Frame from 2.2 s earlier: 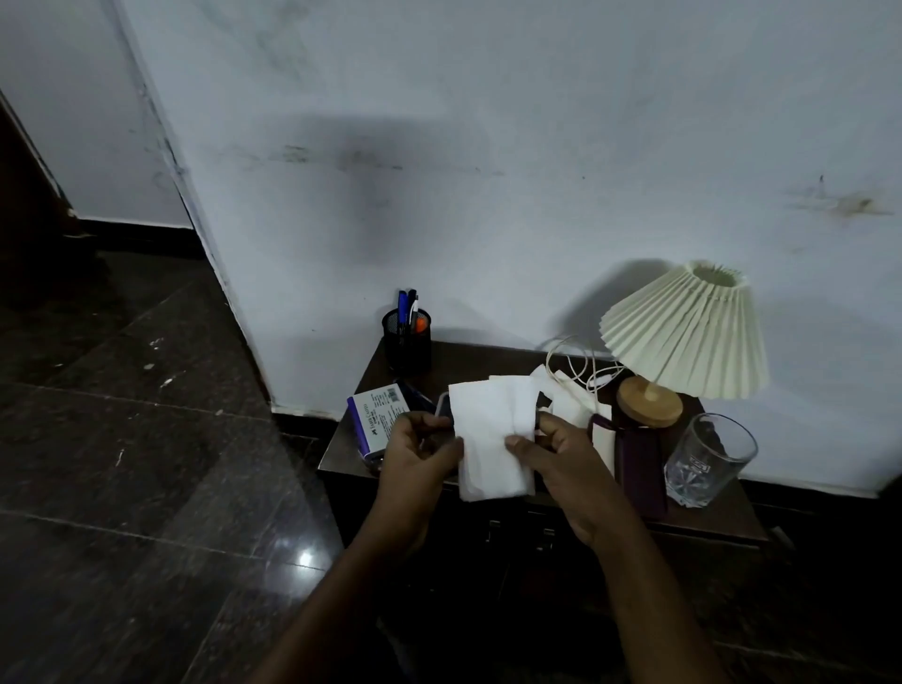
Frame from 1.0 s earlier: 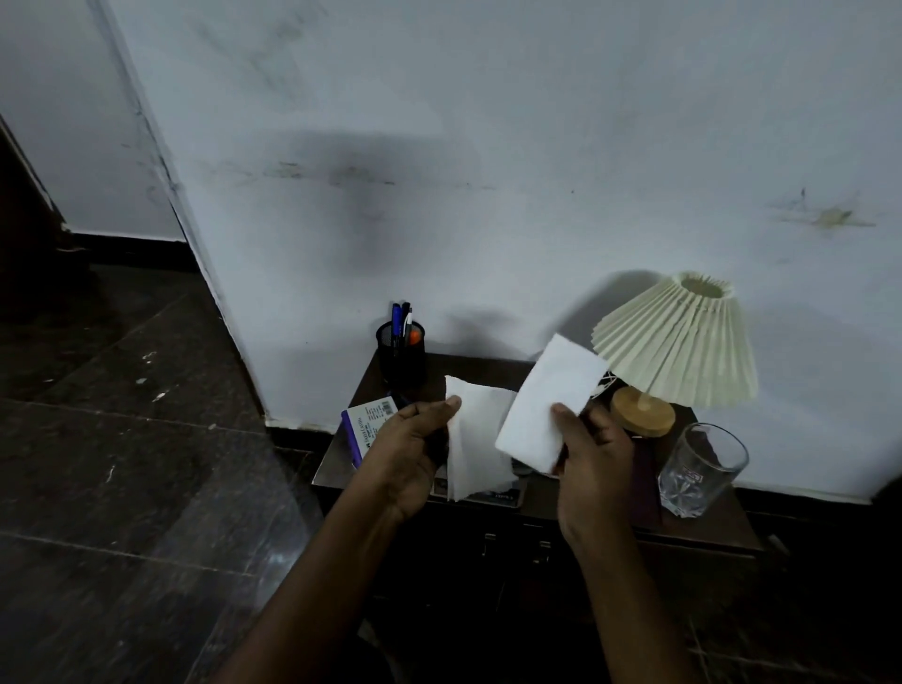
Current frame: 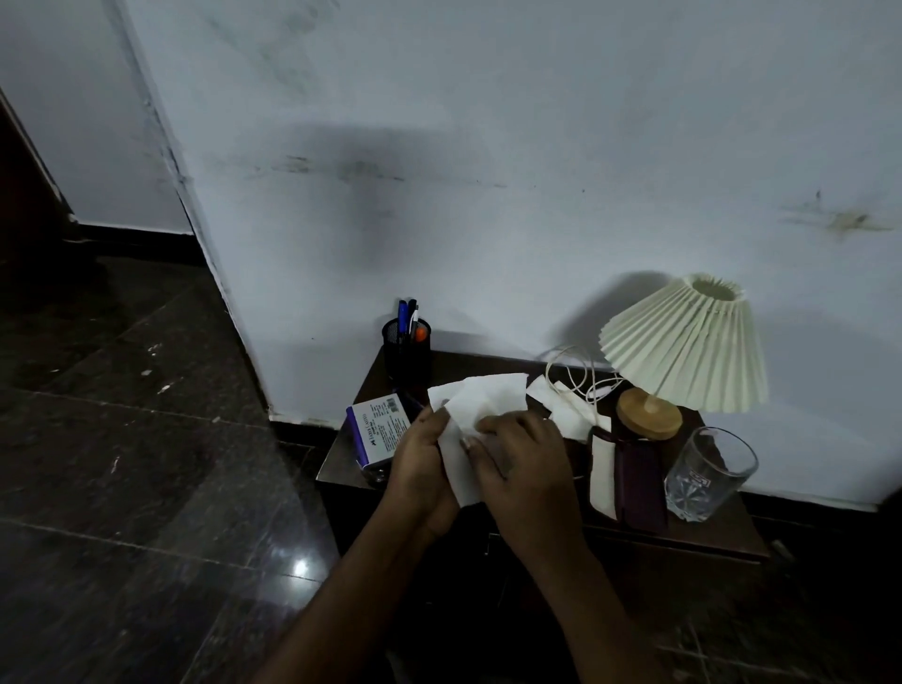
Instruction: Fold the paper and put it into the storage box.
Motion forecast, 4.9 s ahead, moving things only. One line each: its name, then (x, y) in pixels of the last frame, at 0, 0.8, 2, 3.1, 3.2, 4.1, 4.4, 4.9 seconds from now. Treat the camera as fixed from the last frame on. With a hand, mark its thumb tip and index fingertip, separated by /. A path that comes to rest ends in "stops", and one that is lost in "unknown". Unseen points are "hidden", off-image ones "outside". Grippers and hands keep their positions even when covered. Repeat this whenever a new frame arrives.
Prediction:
white tissue papers: (474, 419) (481, 438) (487, 441) (504, 467) (509, 475) (482, 368) (484, 370) (485, 383)
left hand: (448, 408)/(472, 396) (485, 403)/(473, 396) (442, 401)/(450, 389) (454, 427)/(463, 434) (486, 455)/(479, 437) (477, 409)/(476, 372) (473, 412)/(472, 382) (477, 408)/(479, 368)
right hand: (473, 438)/(480, 427) (505, 409)/(495, 416) (518, 413)/(517, 405) (571, 454)/(544, 462) (555, 448)/(532, 452) (487, 394)/(486, 362) (505, 416)/(498, 396) (498, 415)/(489, 385)

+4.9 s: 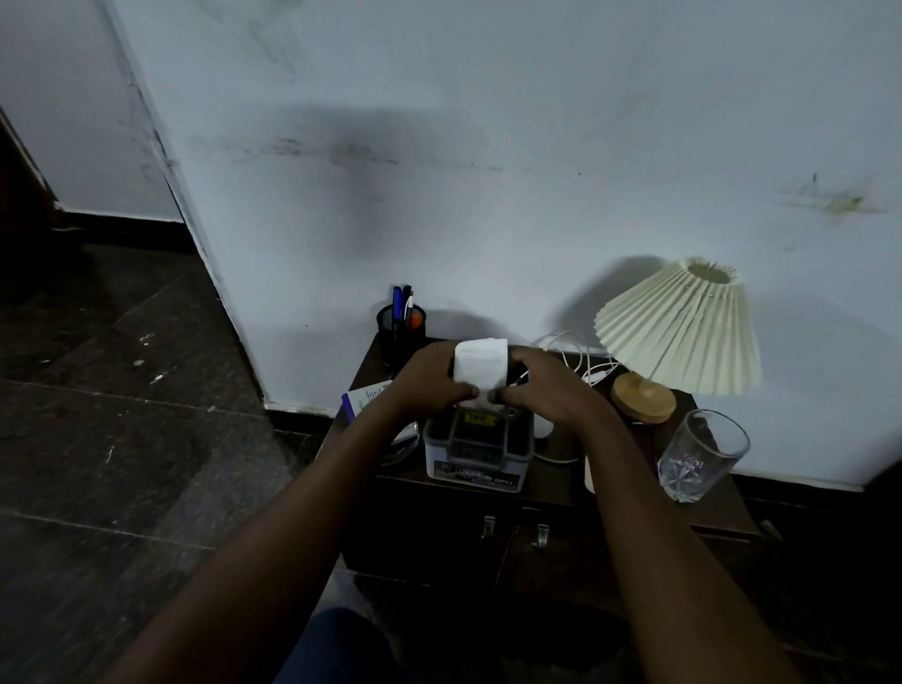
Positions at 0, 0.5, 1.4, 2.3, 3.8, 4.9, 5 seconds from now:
white tissue papers: (562, 393) (562, 393) (562, 393) (546, 364) (620, 501) (604, 505) (591, 497)
left hand: (473, 393)/(474, 354) (474, 404)/(478, 368) (470, 397)/(468, 360) (457, 384)/(442, 343) (533, 421)/(531, 421) (513, 427)/(523, 424) (512, 427)/(517, 423)
right hand: (494, 400)/(485, 370) (496, 396)/(500, 380) (537, 362)/(536, 358) (555, 400)/(560, 387) (567, 426)/(534, 421) (540, 438)/(543, 430) (540, 438)/(536, 434)

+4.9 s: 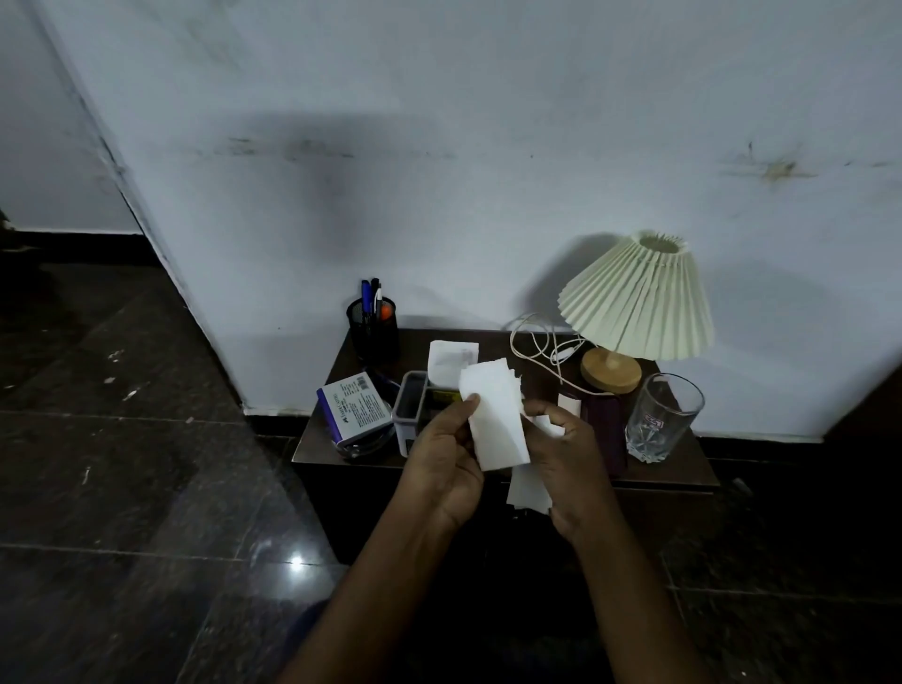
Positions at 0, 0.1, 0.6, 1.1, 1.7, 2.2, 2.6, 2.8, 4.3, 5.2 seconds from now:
white tissue papers: (500, 420) (498, 420) (503, 424) (498, 439) (498, 457) (475, 453) (479, 428) (471, 420) (440, 379) (444, 395)
left hand: (481, 403)/(491, 399) (481, 403)/(486, 400) (476, 409)/(475, 405) (480, 422)/(488, 412) (491, 445)/(491, 427) (463, 442)/(474, 425) (478, 440)/(490, 426) (468, 434)/(474, 414) (451, 410)/(422, 373) (433, 398)/(429, 376)
right hand: (507, 411)/(508, 402) (507, 410)/(503, 407) (516, 416)/(509, 395) (494, 403)/(501, 383) (492, 444)/(490, 409) (489, 420)/(489, 404) (479, 429)/(487, 404) (470, 424)/(474, 405) (460, 377)/(445, 375) (461, 400)/(452, 390)

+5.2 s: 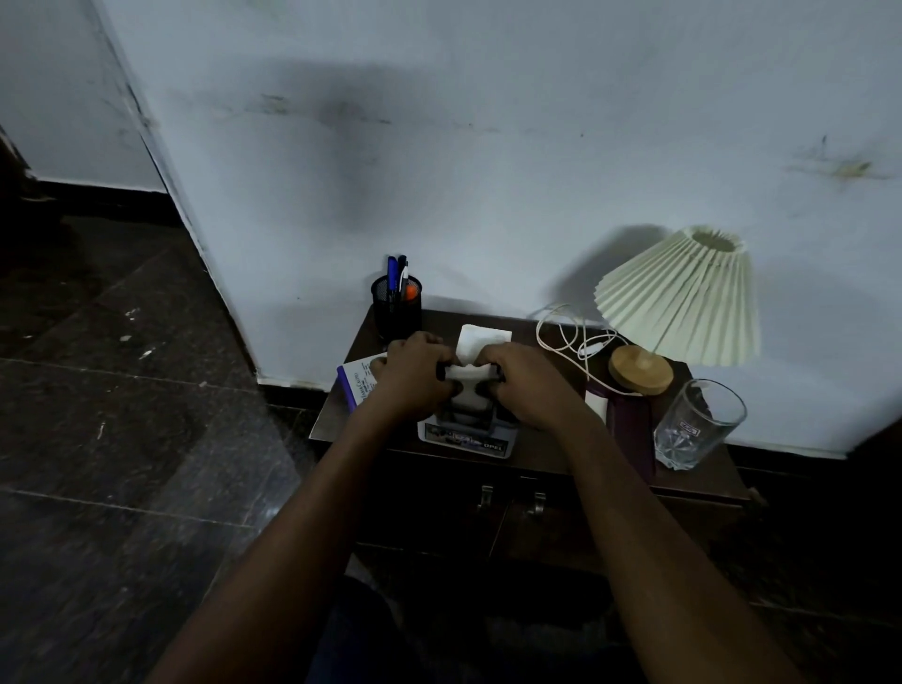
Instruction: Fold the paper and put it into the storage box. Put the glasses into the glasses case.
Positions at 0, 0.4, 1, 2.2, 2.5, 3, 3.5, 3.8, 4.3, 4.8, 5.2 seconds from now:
white tissue papers: (482, 341) (482, 341) (482, 341) (500, 215) (500, 249) (498, 266) stops
white tissue papers: (471, 384) (467, 382) (473, 379) (492, 255) (493, 285) (492, 301) stops
gray plastic storage box: (468, 424) (468, 424) (468, 424) (493, 276) (493, 299) (491, 313) stops
left hand: (459, 385)/(455, 362) (457, 378)/(459, 365) (463, 380)/(457, 354) (457, 299)/(466, 188) (467, 323)/(470, 231) (474, 346)/(472, 317) (468, 337)/(475, 327) (502, 377)/(512, 362) (513, 387)/(520, 371) (502, 390)/(505, 364) (378, 354)/(364, 341)
right hand: (488, 391)/(479, 379) (485, 383)/(483, 372) (486, 375)/(494, 361) (505, 302)/(524, 247) (491, 314)/(508, 278) (492, 324)/(512, 292) (541, 328)/(543, 311) (610, 402)/(606, 399) (530, 376)/(539, 378) (522, 379)/(530, 380) (453, 377)/(458, 380)

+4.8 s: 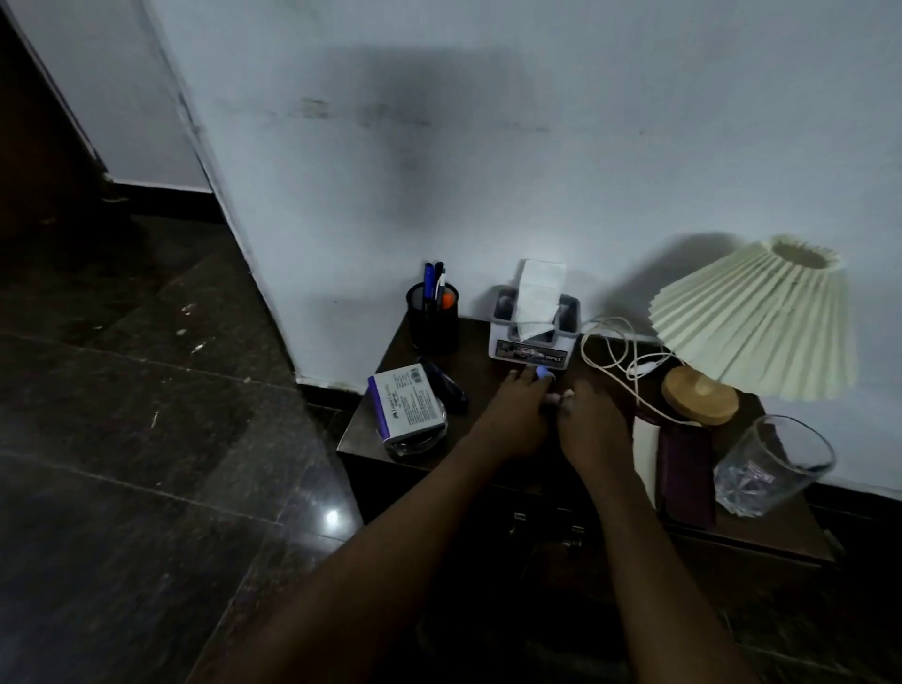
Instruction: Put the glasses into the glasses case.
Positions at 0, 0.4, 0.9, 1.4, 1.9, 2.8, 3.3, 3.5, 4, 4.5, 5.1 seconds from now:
dark blue-framed glasses: (445, 385) (445, 385) (499, 392) (522, 446) (489, 453) (502, 459) (497, 459) (496, 459) (502, 469) hidden hidden
maroon glasses case: (674, 471) (674, 471) (674, 471) (683, 470) (606, 455) (522, 455) (517, 445) (515, 445) (511, 452) (509, 449) (526, 449)
left hand: (541, 411)/(545, 382) (408, 369)/(395, 353) (469, 383)/(467, 367) (531, 431)/(544, 439) (496, 435)/(514, 434) (512, 450)/(490, 400) (509, 451)/(482, 408) (507, 452)/(486, 414) (484, 432)/(496, 415) (522, 437)/(498, 411) (541, 440)/(519, 421)
right hand: (563, 401)/(572, 402) (488, 395)/(493, 398) (512, 407)/(525, 417) (621, 487)/(652, 478) (598, 524)/(598, 509) (536, 475)/(530, 459) (538, 472)/(533, 464) (547, 463)/(547, 458) (581, 439)/(554, 434) (539, 465)/(547, 446) (562, 456)/(566, 449)

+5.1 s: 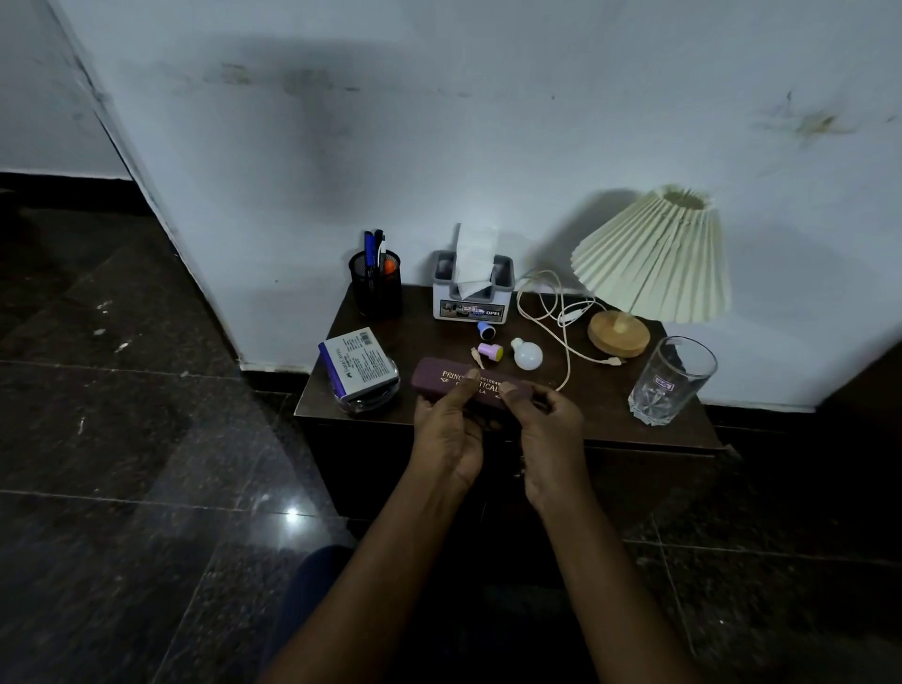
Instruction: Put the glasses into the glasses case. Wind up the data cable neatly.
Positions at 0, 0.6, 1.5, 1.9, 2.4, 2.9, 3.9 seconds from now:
maroon glasses case: (472, 385) (498, 389) (493, 388) (499, 377) (502, 375) (540, 401) (540, 403)
white data cable: (550, 323) (550, 323) (550, 323) (550, 323) (550, 323) (550, 323) (548, 293)
left hand: (484, 376)/(464, 365) (476, 386)/(459, 378) (459, 389)/(456, 383) (471, 376)/(467, 371) (469, 381)/(466, 378) (504, 402)/(496, 408) (439, 308)/(441, 306)
right hand: (504, 388)/(507, 383) (543, 396)/(556, 376) (532, 394)/(545, 377) (532, 390)/(544, 376) (537, 402)/(548, 366) (576, 415)/(577, 392) (560, 321)/(561, 320)

